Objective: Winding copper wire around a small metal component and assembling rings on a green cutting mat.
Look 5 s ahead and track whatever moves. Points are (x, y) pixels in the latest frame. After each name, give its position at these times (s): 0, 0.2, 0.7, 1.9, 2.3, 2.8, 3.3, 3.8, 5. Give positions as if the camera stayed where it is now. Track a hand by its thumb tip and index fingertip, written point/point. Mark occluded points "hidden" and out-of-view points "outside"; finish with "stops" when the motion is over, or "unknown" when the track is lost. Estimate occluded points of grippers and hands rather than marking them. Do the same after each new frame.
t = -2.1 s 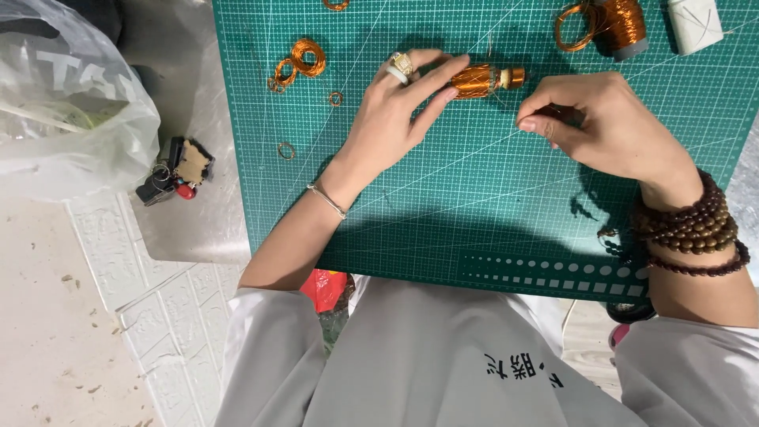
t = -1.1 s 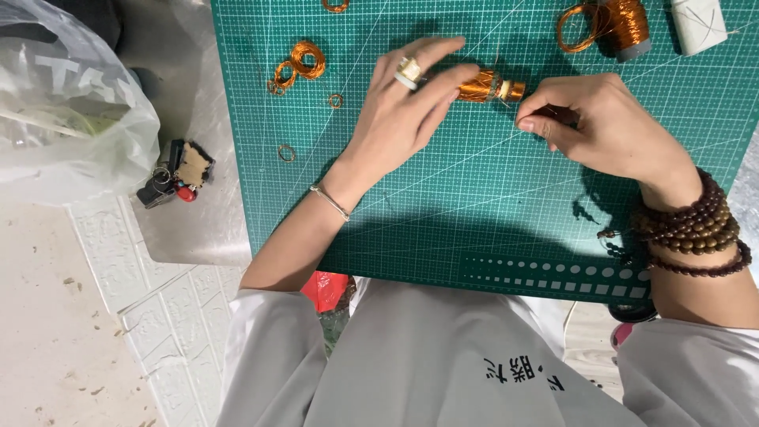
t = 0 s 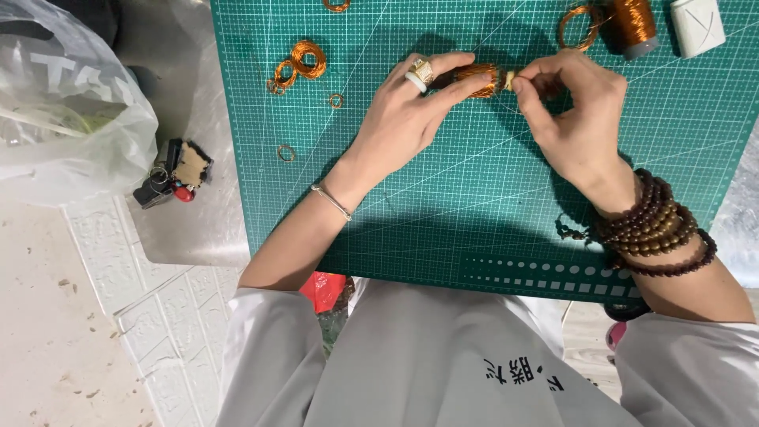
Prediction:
thin copper wire strand: (508, 100) (508, 97) (510, 80) stops
left hand: (450, 91)/(485, 78) (479, 99)/(489, 76) (489, 85)/(492, 74) (497, 87)/(492, 80) (497, 86)/(492, 79) (498, 90)/(490, 83) stops

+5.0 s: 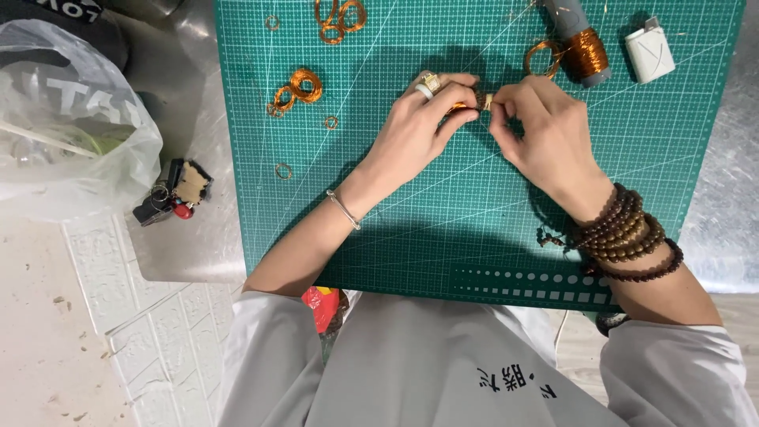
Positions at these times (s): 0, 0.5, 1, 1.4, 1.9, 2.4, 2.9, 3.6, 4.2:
right hand: (496, 101)/(505, 110) (494, 102)/(493, 102) (495, 99)/(492, 104) stops

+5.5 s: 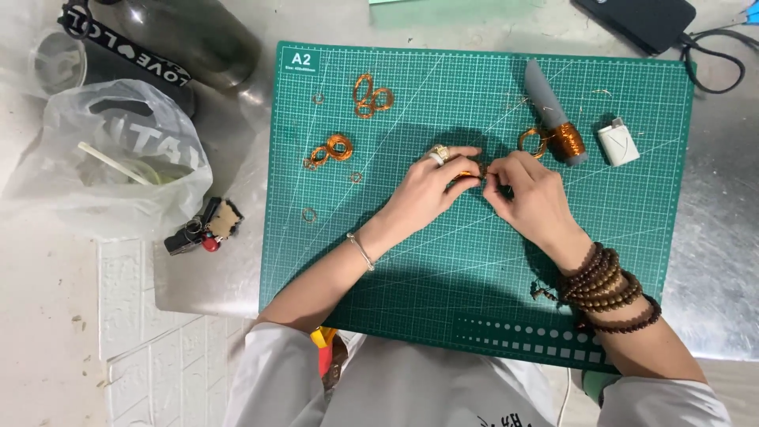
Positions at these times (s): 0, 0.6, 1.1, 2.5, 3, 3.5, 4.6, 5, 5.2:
copper-wound motor armature: (467, 172) (467, 173) (467, 173) (469, 170) (474, 179) (474, 173) (474, 200) stops
thin copper wire strand: (484, 177) (484, 177) (484, 176) (526, 161) (497, 173) (483, 179) (488, 183) (482, 183) (481, 185)
left hand: (476, 183)/(477, 176) (476, 183)/(476, 179) (475, 184)/(477, 179) (483, 189)/(479, 156) (489, 183)/(489, 170) (473, 183)/(469, 184) (481, 183)/(482, 177) (472, 183)/(476, 181) (471, 183)/(473, 181)
right hand: (491, 174)/(489, 175) (489, 174)/(489, 176) (488, 171)/(488, 171) (532, 158)/(536, 164) (503, 176)/(508, 176) (496, 176)/(495, 179) (490, 179)/(487, 182) stops

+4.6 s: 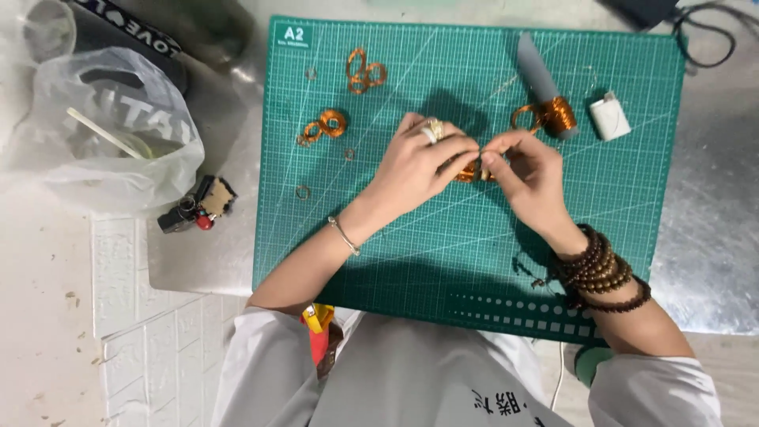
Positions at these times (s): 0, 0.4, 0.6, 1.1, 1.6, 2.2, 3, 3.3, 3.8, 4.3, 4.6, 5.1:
copper-wound motor armature: (466, 172) (466, 172) (466, 172) (466, 172) (465, 161) stops
thin copper wire strand: (480, 154) (475, 155) (473, 156) (466, 161) (439, 150) (476, 149) (446, 146) (444, 143) (469, 144) (461, 145) (454, 142) (445, 145)
left hand: (473, 155)/(474, 148) (465, 154)/(468, 152) (463, 153)/(465, 152) (454, 149)/(456, 158) (390, 129)/(395, 132) (477, 160)/(472, 144) (407, 141)/(411, 141) (374, 120)/(376, 121) (416, 144)/(415, 131) (441, 155)/(435, 148) (421, 142)/(423, 142) (424, 147)/(429, 147)
right hand: (482, 152)/(479, 154) (478, 157)/(477, 155) (481, 155)/(477, 159) (470, 155)/(465, 161) (476, 150)/(470, 153) (475, 146)/(470, 149) (478, 151)/(472, 154) (475, 152)/(468, 156) (479, 144)/(473, 148) (480, 145)/(474, 148) (483, 142)/(475, 147) (485, 144)/(477, 128)

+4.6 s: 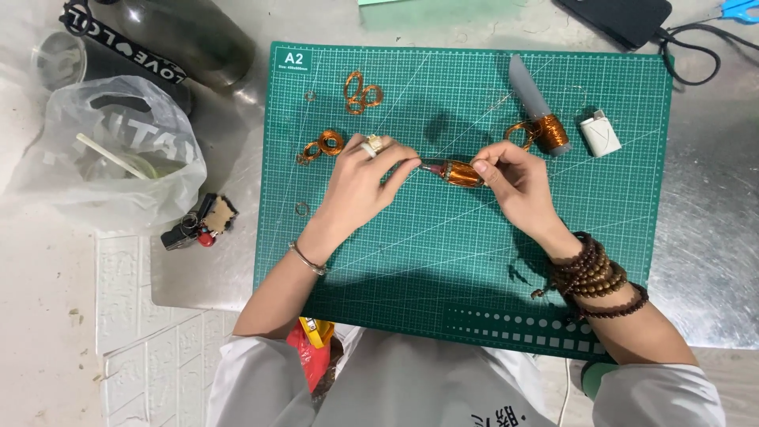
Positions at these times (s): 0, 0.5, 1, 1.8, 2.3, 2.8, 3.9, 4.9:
thin copper wire strand: (448, 160) (439, 164) (457, 178) (455, 179) (454, 177) (460, 185) (448, 180) (441, 187)
left hand: (416, 160)/(418, 161) (419, 166)/(423, 166) (444, 176)/(446, 179) (438, 180)/(442, 183) (419, 174)/(424, 151) (446, 187)/(453, 187) (382, 154)/(387, 157) (426, 191)/(426, 192)
right hand: (476, 159)/(469, 164) (477, 162)/(469, 146) (467, 179)/(464, 176) (470, 172)/(462, 178) (465, 176)/(460, 179) (465, 182)/(457, 186) (463, 185)/(456, 184) (454, 186)/(449, 188)

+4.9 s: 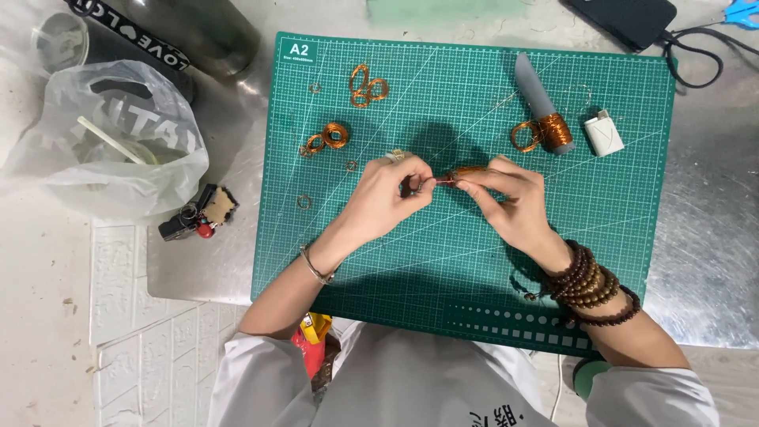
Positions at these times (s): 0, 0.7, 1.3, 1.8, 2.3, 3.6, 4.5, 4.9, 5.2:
thin copper wire strand: (446, 181) (456, 161) (492, 145) (526, 133) (524, 135) (512, 143) (518, 143) (511, 143) (509, 147)
left hand: (431, 185)/(431, 187) (390, 152)/(397, 154) (477, 187)/(472, 166) (471, 186)/(471, 155) (469, 191)/(469, 157) (468, 177)/(462, 152) (466, 184)/(460, 160) (465, 180)/(460, 154) (464, 179)/(458, 151)
right hand: (460, 181)/(455, 182) (473, 166)/(469, 165) (497, 146)/(489, 146) (537, 134)/(527, 138) (535, 138)/(527, 145) (523, 147)/(520, 156) (529, 143)/(523, 153) (522, 144)/(517, 154) (518, 149)/(514, 159)

